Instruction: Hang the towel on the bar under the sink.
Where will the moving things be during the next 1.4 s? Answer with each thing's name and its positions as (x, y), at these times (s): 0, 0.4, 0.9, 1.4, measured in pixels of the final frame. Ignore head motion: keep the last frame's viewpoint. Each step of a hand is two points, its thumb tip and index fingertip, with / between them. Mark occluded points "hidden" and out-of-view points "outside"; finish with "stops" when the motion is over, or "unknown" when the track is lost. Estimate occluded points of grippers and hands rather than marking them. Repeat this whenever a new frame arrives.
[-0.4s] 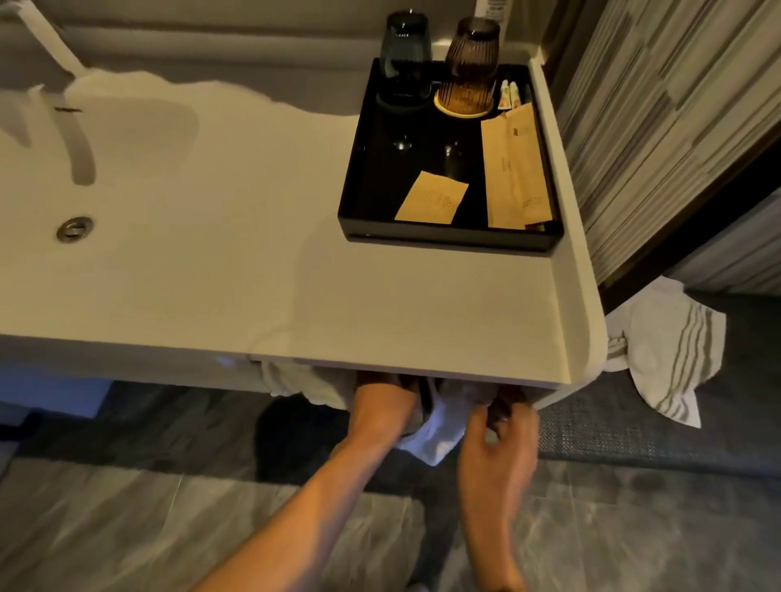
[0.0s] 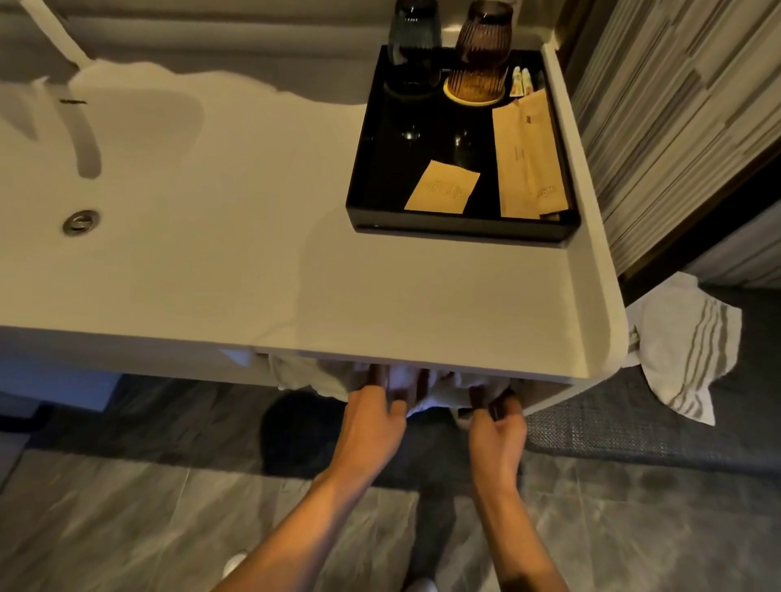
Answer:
white towel with dark stripes: (437, 391) (432, 410) (425, 395) (422, 394)
left hand: (399, 397)/(400, 405) (379, 386)/(378, 400) (389, 410)/(377, 406) (386, 386)/(394, 381)
right hand: (475, 393)/(485, 377) (491, 412)/(487, 399) (455, 404)/(477, 395) (451, 428)/(452, 421)

